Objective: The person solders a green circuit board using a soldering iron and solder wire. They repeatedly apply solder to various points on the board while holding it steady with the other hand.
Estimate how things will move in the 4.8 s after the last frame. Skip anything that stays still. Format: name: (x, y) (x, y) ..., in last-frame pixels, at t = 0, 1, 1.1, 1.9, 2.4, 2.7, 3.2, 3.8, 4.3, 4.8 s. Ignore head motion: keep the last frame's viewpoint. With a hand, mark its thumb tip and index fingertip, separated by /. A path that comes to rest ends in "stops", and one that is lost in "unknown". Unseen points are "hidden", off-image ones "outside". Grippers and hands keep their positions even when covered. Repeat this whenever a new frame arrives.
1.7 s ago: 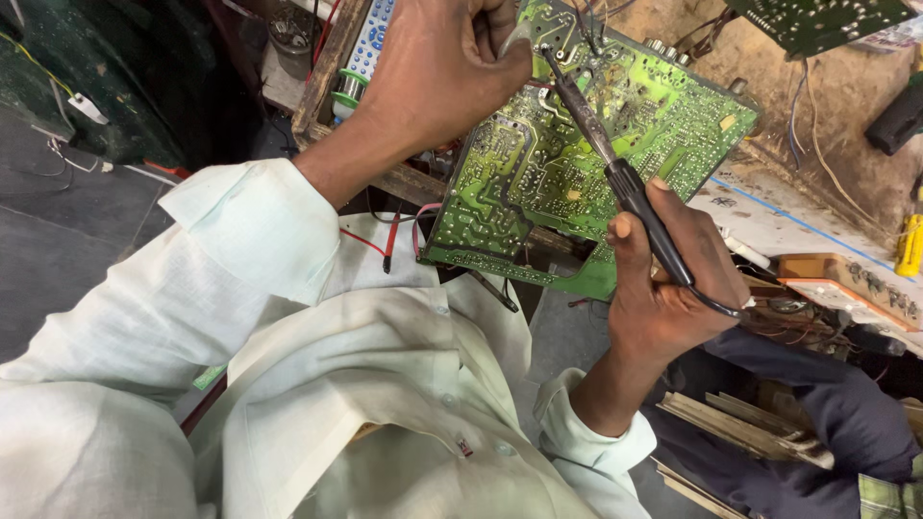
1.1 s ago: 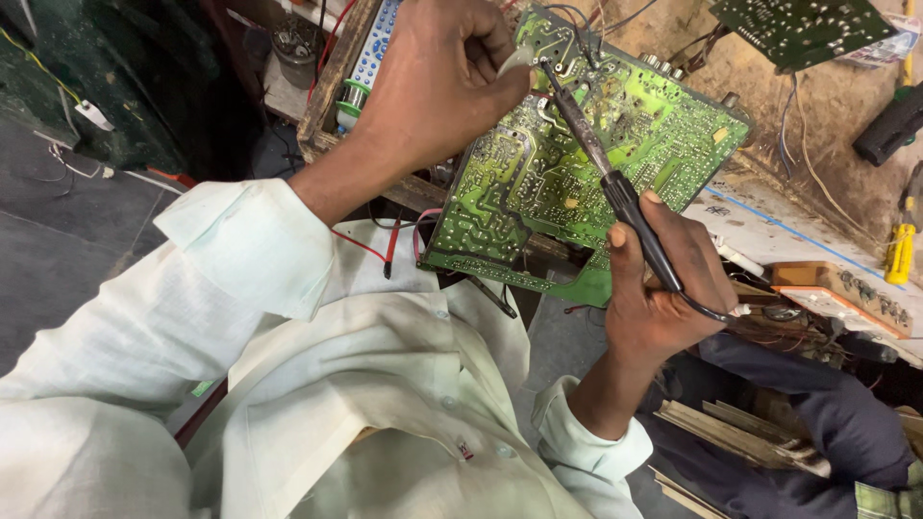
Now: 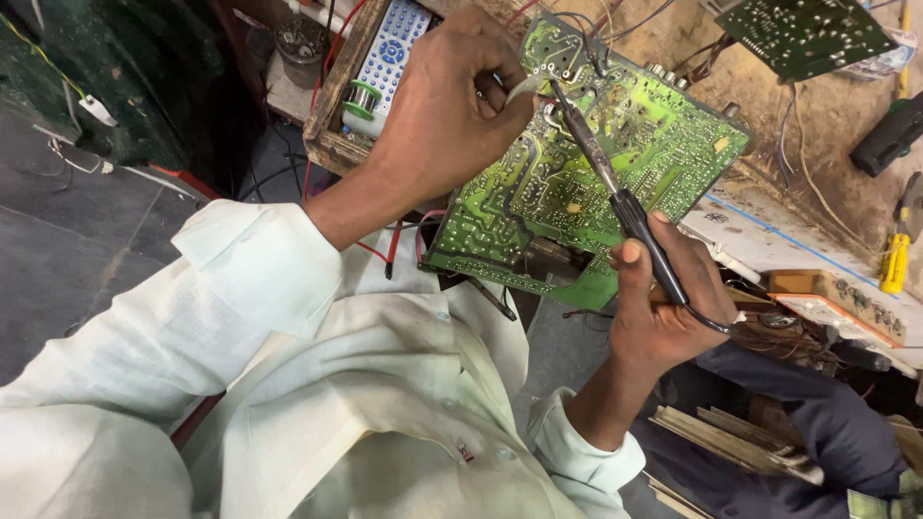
black-handled soldering iron: (620, 196) (438, 234) (474, 217) (433, 155) (475, 166) (547, 164) (697, 166) (632, 213) (635, 203) (648, 193)
small round white solder spool: (521, 89) (220, 186) (202, 192) (374, 191) (414, 194) (458, 196) (531, 75) (533, 65) stops
left hand: (528, 98)/(510, 89) (203, 213)/(199, 212) (209, 200)/(200, 192) (385, 212)/(374, 210) (422, 215)/(402, 214) (470, 218)/(464, 212) (541, 86)/(521, 78) (541, 63)/(507, 83) (540, 67)/(506, 81) (541, 74)/(504, 82)
right hand: (629, 242)/(662, 218) (479, 275)/(496, 222) (515, 284)/(544, 230) (433, 222)/(434, 196) (463, 234)/(481, 216) (513, 235)/(553, 218) (686, 256)/(740, 209) (655, 265)/(673, 233) (660, 261)/(673, 222) (684, 241)/(691, 214)

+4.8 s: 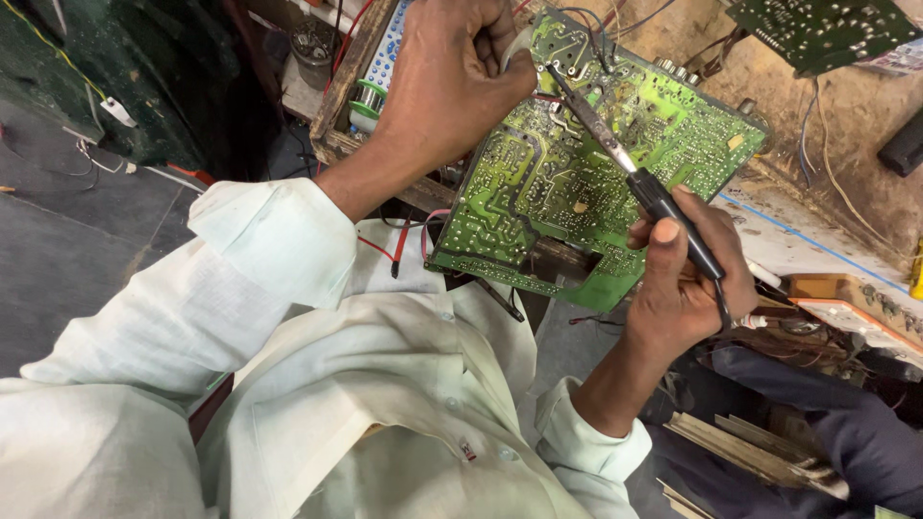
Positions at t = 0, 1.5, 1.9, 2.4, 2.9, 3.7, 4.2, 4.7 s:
black-handled soldering iron: (636, 176) (637, 175) (629, 178) (625, 178) (624, 184) (620, 179) (617, 179) (608, 180)
small round white solder spool: (516, 46) (518, 70) (510, 68) (508, 66) (504, 78) (496, 72) stops
left hand: (526, 55)/(488, 64) (526, 72)/(500, 77) (518, 74)/(495, 79) (516, 71)/(494, 74) (511, 84)/(482, 87) (503, 73)/(478, 78) stops
right hand: (671, 224)/(681, 198) (675, 227)/(684, 197) (669, 229)/(676, 200) (662, 227)/(674, 198) (667, 235)/(671, 205) (651, 225)/(665, 197) (649, 221)/(663, 194) (638, 221)/(654, 194)

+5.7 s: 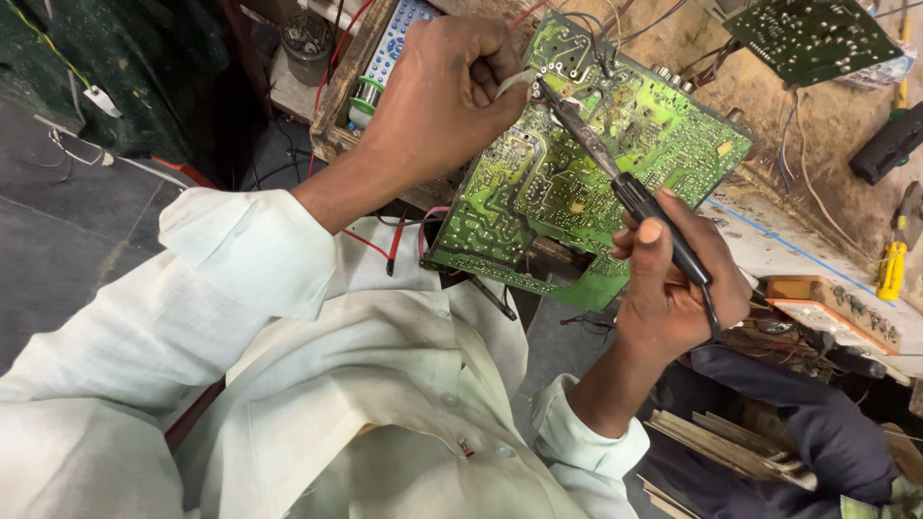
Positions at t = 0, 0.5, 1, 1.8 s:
black-handled soldering iron: (622, 182) (622, 184) (625, 188) (436, 241)
left hand: (524, 85)/(496, 84) (523, 91)/(502, 87) (519, 99)/(502, 88) (194, 265)/(183, 253)
right hand: (654, 222)/(668, 198) (656, 229)/(667, 201) (662, 233)/(671, 208) (471, 266)/(479, 217)

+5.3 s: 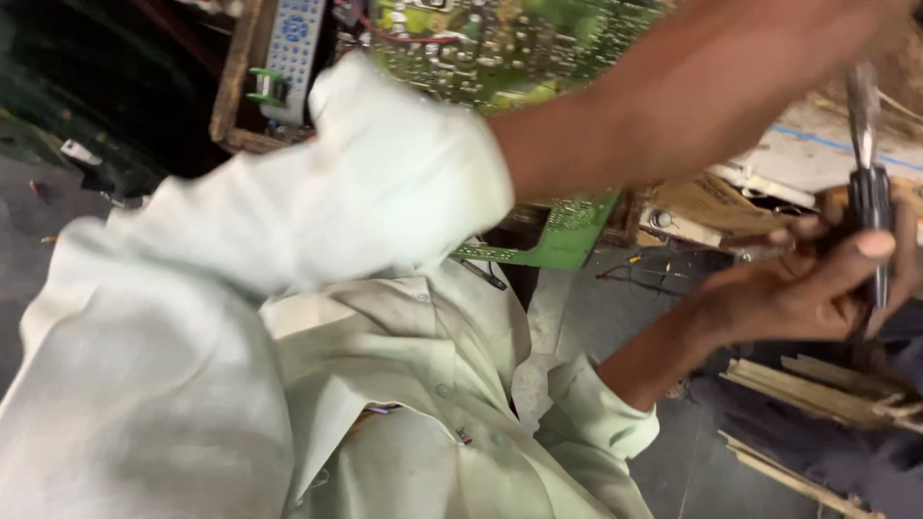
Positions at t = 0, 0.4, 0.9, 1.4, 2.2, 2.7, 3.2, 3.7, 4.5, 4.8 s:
black-handled soldering iron: (867, 173) (686, 159) (487, 122) (478, 118) (452, 98) (443, 98) (449, 89) (438, 84) (467, 95) (475, 92)
small round white solder spool: hidden hidden outside outside (290, 2) (291, 9) (299, 7) (296, 4) (297, 40) (297, 41)
left hand: (816, 63)/(910, 2) outside outside/(301, 17) outside/(298, 14) (294, 3)/outside (298, 17)/outside (307, 17)/outside (305, 13)/outside (323, 57)/outside (322, 54)/(286, 7)
right hand: (880, 246)/(898, 214) (731, 229)/(764, 182) (525, 181)/(549, 131) (510, 174)/(540, 127) (472, 154)/(509, 101) (461, 151)/(499, 96) (470, 137)/(509, 87) (457, 134)/(501, 82) (499, 141)/(526, 86) (508, 140)/(535, 86)

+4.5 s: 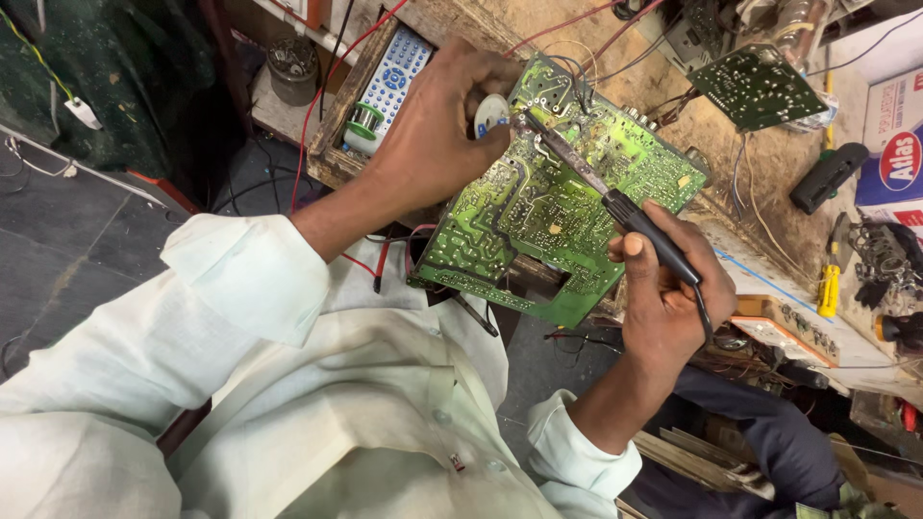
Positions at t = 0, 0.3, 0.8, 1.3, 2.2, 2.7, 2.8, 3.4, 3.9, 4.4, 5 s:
black-handled soldering iron: (610, 198) (613, 198) (616, 200) (632, 209) (616, 203) (621, 197) (620, 196) (620, 195) (609, 205) stops
small round white solder spool: (492, 114) (496, 116) (506, 123) (504, 106) (491, 108) (486, 112) (486, 109) (490, 112) (491, 117) (495, 122) (500, 135)
left hand: (504, 132)/(508, 78) (508, 131)/(506, 95) (515, 135)/(507, 115) (517, 117)/(507, 104) (498, 119)/(506, 86) (496, 124)/(506, 94) (495, 123)/(504, 97) (497, 123)/(505, 101) (502, 130)/(508, 105) (506, 135)/(496, 110) (507, 147)/(493, 134)
right hand: (630, 235)/(654, 207) (634, 236)/(657, 208) (637, 239)/(662, 209) (659, 249)/(677, 226) (637, 240)/(660, 212) (651, 229)/(665, 201) (646, 233)/(660, 207) (650, 224)/(665, 195) (631, 235)/(652, 207) (630, 243)/(650, 216) (631, 241)/(651, 215)

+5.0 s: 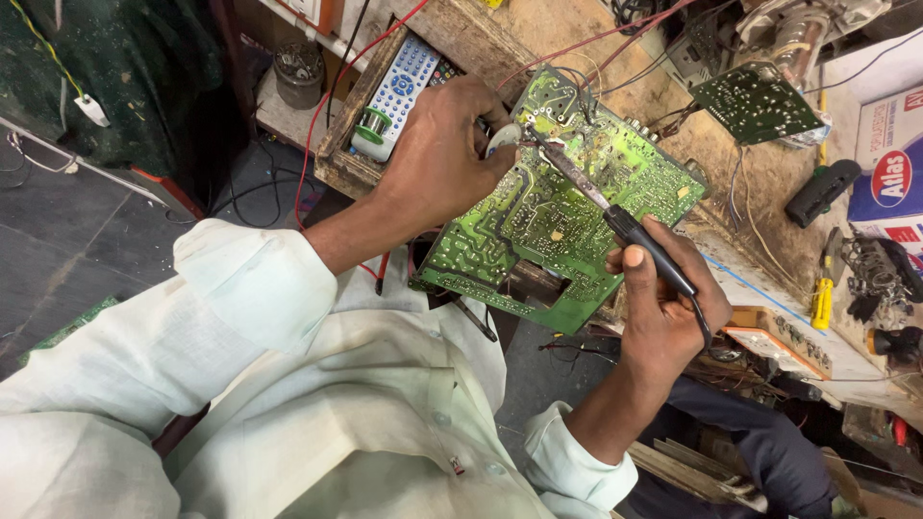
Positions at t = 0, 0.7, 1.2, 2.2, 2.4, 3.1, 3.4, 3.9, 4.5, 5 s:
black-handled soldering iron: (611, 213) (613, 212) (614, 210) (600, 225) (646, 238) (643, 238) (632, 234) (634, 232) (630, 229) (642, 222)
small round white solder spool: (503, 138) (505, 136) (509, 128) (314, 163) (289, 167) (524, 117) (519, 125) stops
left hand: (511, 150)/(497, 138) (515, 150)/(500, 137) (516, 142)/(500, 129) (231, 232)/(223, 217) (294, 176)/(292, 168) (532, 120)/(518, 128) (529, 127)/(519, 133) (528, 127)/(520, 131) (528, 128)/(520, 130) (528, 129)/(517, 140)
right hand: (633, 245)/(652, 219) (634, 245)/(652, 219) (638, 243)/(657, 218) (632, 273)/(653, 245) (682, 295)/(703, 260) (671, 285)/(683, 256) (657, 278)/(670, 251) (656, 276)/(672, 249) (653, 270)/(669, 243) (667, 257)/(680, 229)

